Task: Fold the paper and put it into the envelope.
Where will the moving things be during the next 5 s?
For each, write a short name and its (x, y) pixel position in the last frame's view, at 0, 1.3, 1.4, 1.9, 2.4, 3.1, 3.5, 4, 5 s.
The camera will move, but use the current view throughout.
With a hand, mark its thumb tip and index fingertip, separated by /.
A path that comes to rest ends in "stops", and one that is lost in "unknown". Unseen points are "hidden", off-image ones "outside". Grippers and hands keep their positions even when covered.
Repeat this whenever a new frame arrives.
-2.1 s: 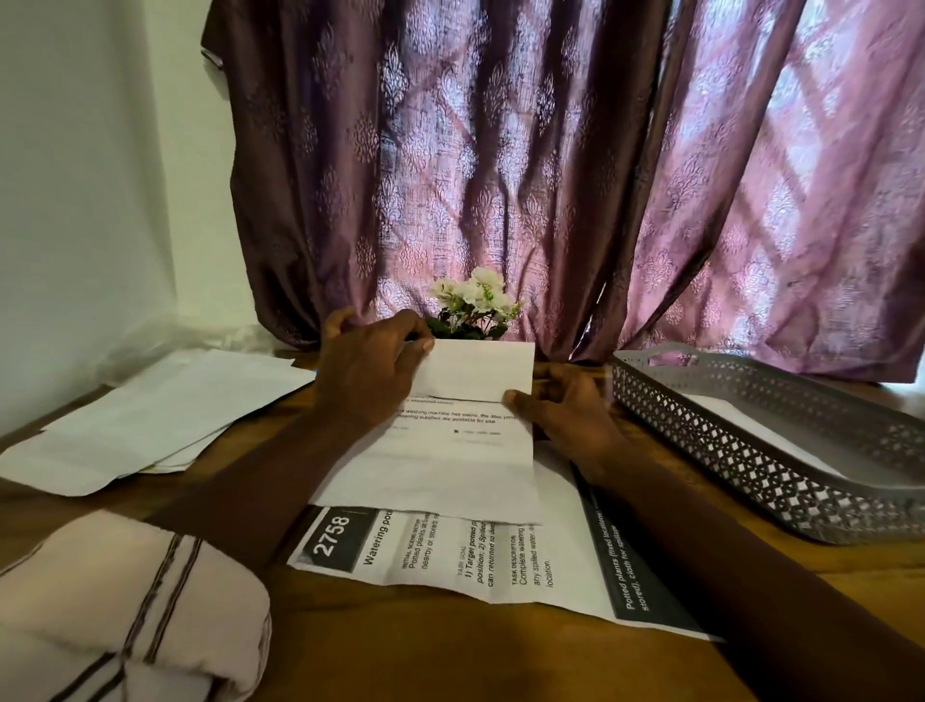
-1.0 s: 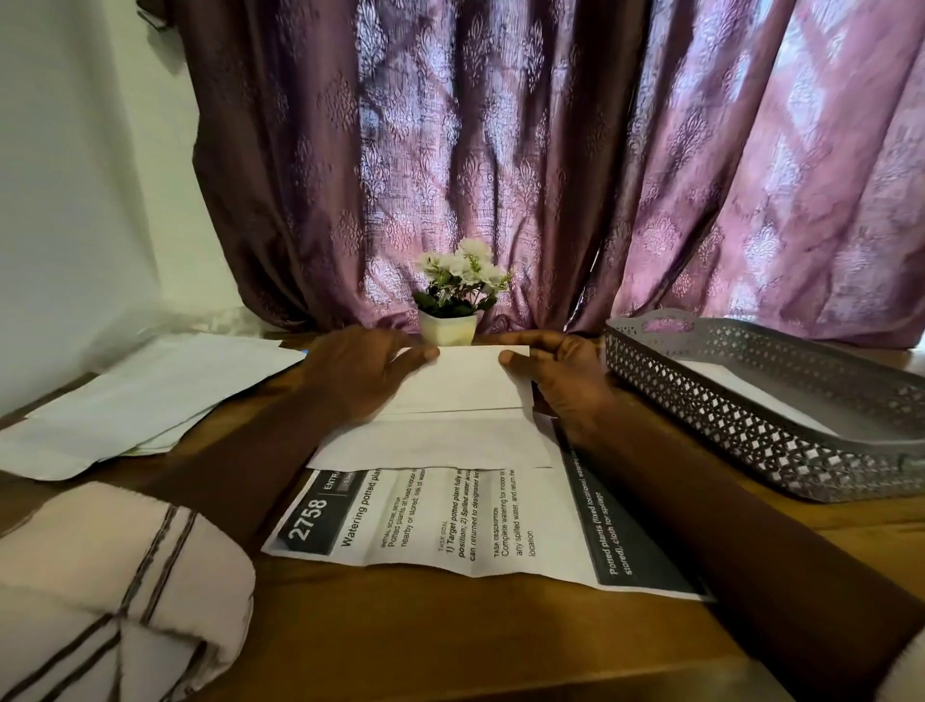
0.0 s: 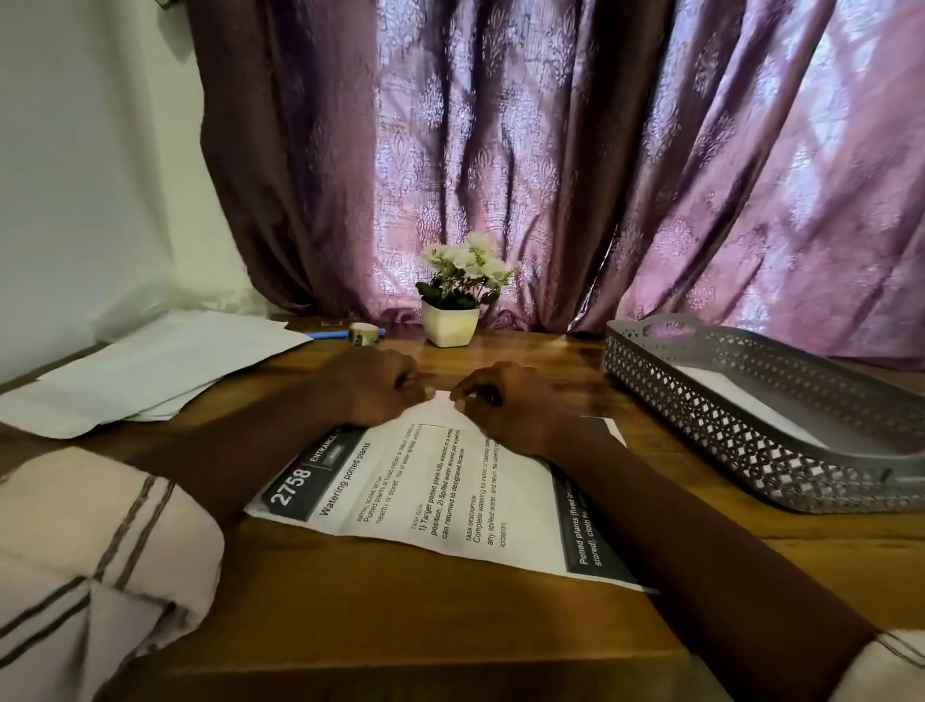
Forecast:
white envelope with yellow flap strip: (152, 368) (413, 247) (420, 256) (481, 344) (518, 401) (508, 389) (507, 393) (497, 390) (500, 409)
left hand: (431, 388)/(393, 397) (334, 224)/(329, 245) (340, 235)/(343, 257) (394, 346)/(401, 317) (408, 388)/(425, 369) (412, 377)/(430, 344) (421, 379)/(427, 349) (430, 376)/(430, 344) (390, 385)/(423, 355)
right hand: (462, 397)/(454, 398) (445, 335)/(453, 315) (448, 338)/(446, 327) (559, 314)/(617, 281) (433, 403)/(445, 365) (426, 385)/(435, 368) (426, 388)/(439, 379) (424, 380)/(431, 369) (419, 398)/(429, 381)

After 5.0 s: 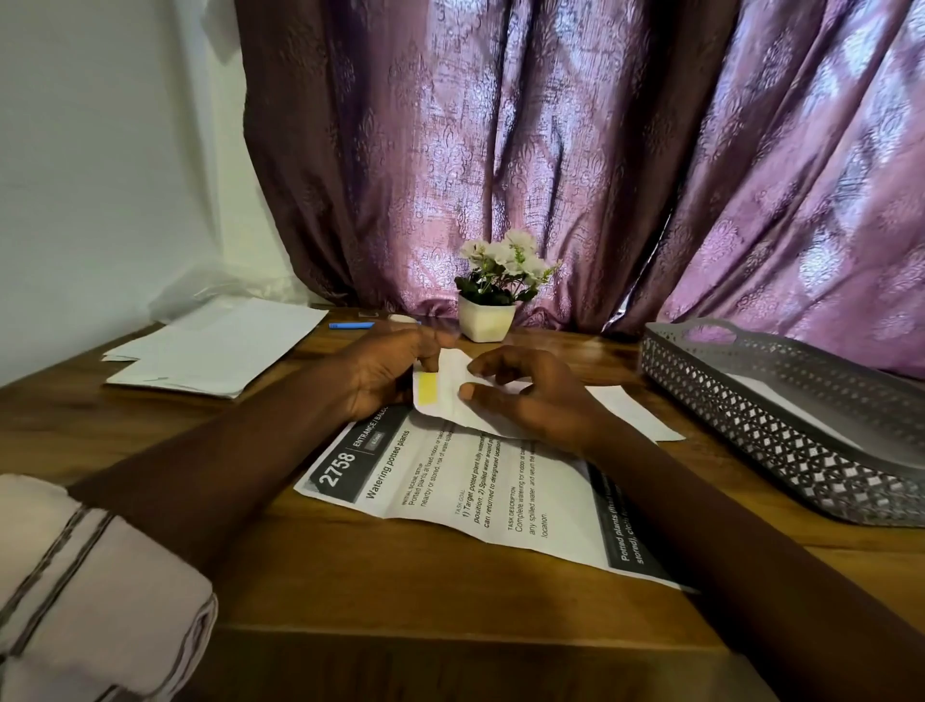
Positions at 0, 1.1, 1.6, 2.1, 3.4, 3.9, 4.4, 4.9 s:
white folded letter paper: (492, 396) (492, 396) (492, 396) (492, 396) (462, 372) (426, 365) (370, 288) (388, 353)
white envelope with yellow flap strip: (546, 402) (536, 370) (587, 375) (576, 399) (586, 376) (577, 383) (579, 378) (578, 373)
left hand: (434, 375)/(465, 347) (461, 380)/(453, 339) (480, 370)/(481, 351) (454, 363)/(480, 367) (463, 392)/(444, 349) (465, 400)/(440, 362) (373, 295)/(380, 301) (398, 345)/(396, 343)
right hand: (463, 388)/(471, 373) (468, 382)/(482, 337) (479, 364)/(498, 343) (455, 434)/(466, 334) (500, 389)/(533, 296) (496, 404)/(518, 316) (489, 400)/(527, 295) (481, 406)/(497, 298)

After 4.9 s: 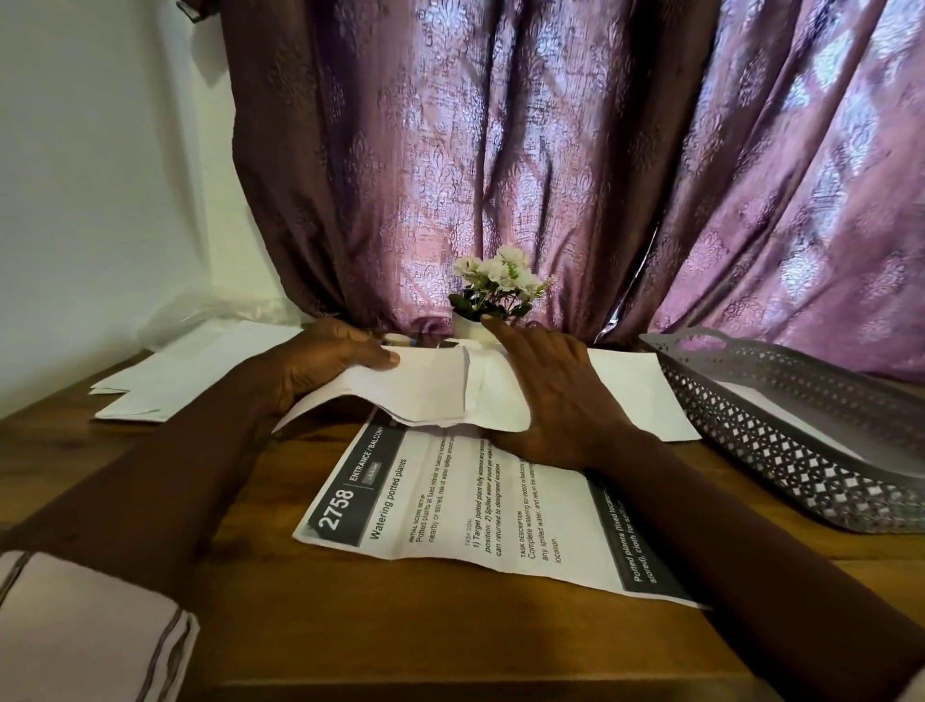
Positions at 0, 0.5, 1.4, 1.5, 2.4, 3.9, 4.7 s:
white folded letter paper: (390, 382) (417, 385) (463, 371) (467, 383) hidden hidden hidden
white envelope with yellow flap strip: (578, 391) (565, 390) (566, 397) (568, 397) (562, 398) (551, 432) (553, 432)
left hand: (396, 368)/(394, 366) (409, 355)/(409, 360) (450, 377)/(454, 339) (448, 341)/(459, 337) (479, 390)/(476, 339) (395, 377)/(404, 353) (421, 411)/(391, 401)
right hand: (482, 428)/(495, 318) (456, 441)/(475, 317) (450, 431)/(478, 320) (453, 433)/(480, 321) (442, 439)/(468, 324) (440, 435)/(442, 402) (438, 435)/(441, 404)

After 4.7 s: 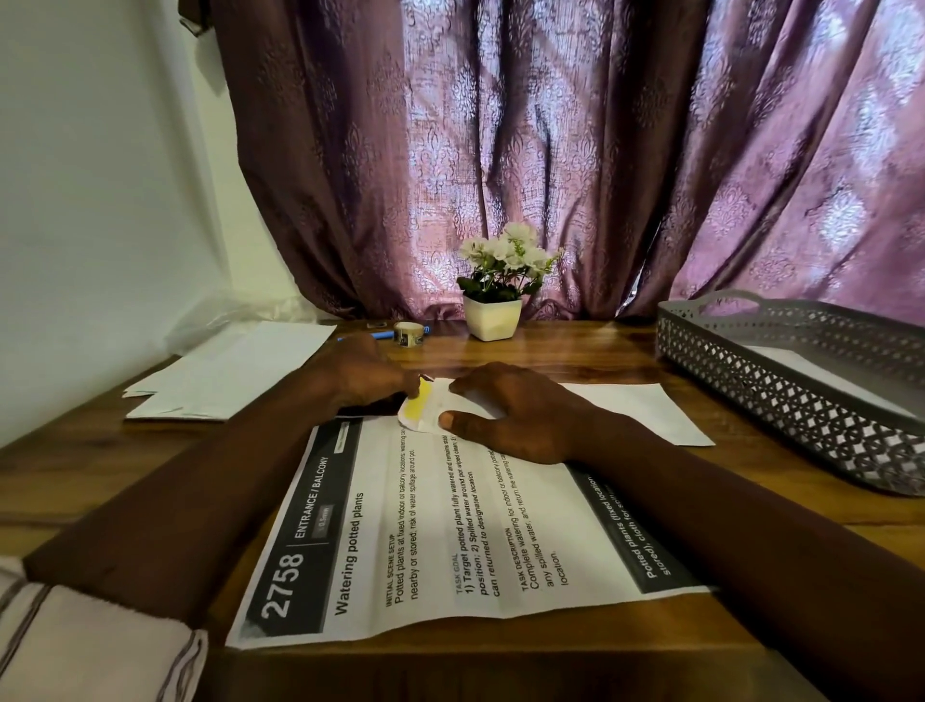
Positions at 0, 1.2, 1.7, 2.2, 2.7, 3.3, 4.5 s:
white envelope with yellow flap strip: (564, 408) (498, 366) (456, 410) (470, 413) (453, 411) (465, 401) (465, 401)
small roll of stamp tape: (409, 334) (409, 334) (409, 334) (409, 334) (420, 332) (468, 329) (442, 323)
left hand: (427, 395)/(399, 387) (440, 340)/(445, 343) (372, 368)/(376, 355) (457, 395)/(413, 359) (430, 344)/(420, 321) (457, 354)/(455, 351) (411, 359)/(393, 337)
right hand: (444, 418)/(450, 388) (487, 367)/(495, 348) (450, 418)/(446, 383) (475, 399)/(503, 367) (490, 393)/(515, 379) (479, 364)/(485, 323) (428, 334)/(441, 321)

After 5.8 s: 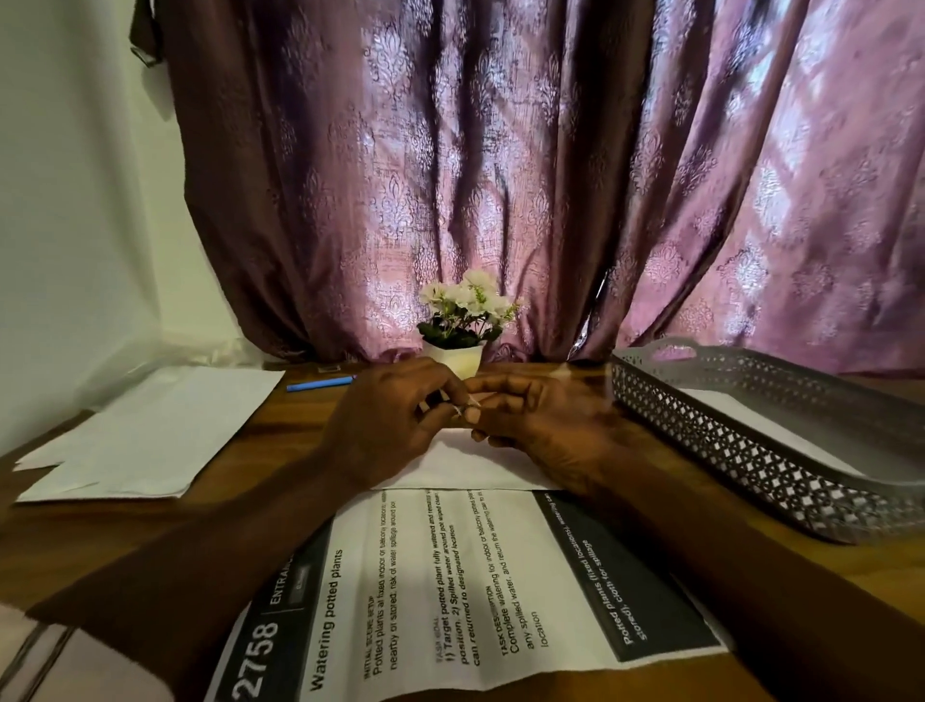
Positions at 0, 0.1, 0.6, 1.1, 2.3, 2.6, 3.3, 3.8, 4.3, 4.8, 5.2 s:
small stamp sticker: (465, 407) (467, 408) (531, 402) (537, 429) (537, 438) (536, 437) (535, 439) (537, 438) (537, 439) (541, 440) (542, 444)
left hand: (459, 409)/(461, 398) (454, 405)/(459, 394) (473, 451)/(467, 447) (470, 453)/(466, 454) (469, 453)/(467, 452) (469, 453)/(468, 451) stops
right hand: (467, 420)/(464, 393) (474, 422)/(470, 394) (526, 401)/(533, 402) (537, 433)/(548, 432) (535, 435)/(555, 439) (537, 436)/(558, 428) (534, 442)/(539, 446) (540, 436)/(534, 439) (537, 437)/(541, 435) (556, 442)/(549, 434) (576, 457)/(555, 453)

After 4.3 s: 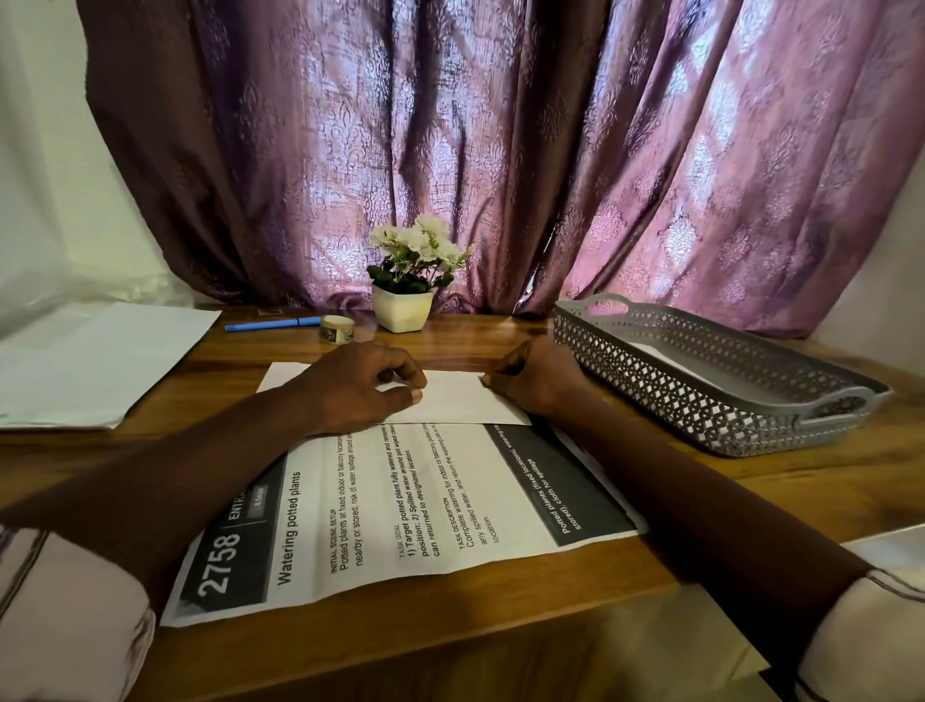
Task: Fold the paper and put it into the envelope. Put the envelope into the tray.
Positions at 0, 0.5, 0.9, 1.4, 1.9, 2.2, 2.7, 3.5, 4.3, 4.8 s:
white envelope with yellow flap strip: (402, 395) (401, 396) (402, 395) (403, 396) (404, 395) (403, 395) (405, 393) (551, 292) (701, 370) (688, 368)
printed sheet marked 2758: (397, 486) (397, 486) (397, 486) (397, 486) (397, 486) (397, 486) (397, 486) (397, 486) (397, 486) (420, 480)
left hand: (419, 392)/(424, 383) (421, 394)/(423, 383) (420, 393)/(422, 382) (418, 394)/(422, 381) (420, 394)/(422, 382) (418, 394)/(422, 382) (436, 397)/(423, 376) (516, 443)/(508, 418) (513, 437)/(501, 412) (412, 365)/(408, 366)
right hand: (486, 377)/(489, 376) (503, 382)/(496, 376) (521, 394)/(502, 391) (506, 393)/(486, 379) (505, 393)/(481, 370) (503, 391)/(498, 332) (443, 394)/(465, 379) (623, 293)/(633, 295) (731, 366)/(747, 344) (416, 409)/(417, 339)

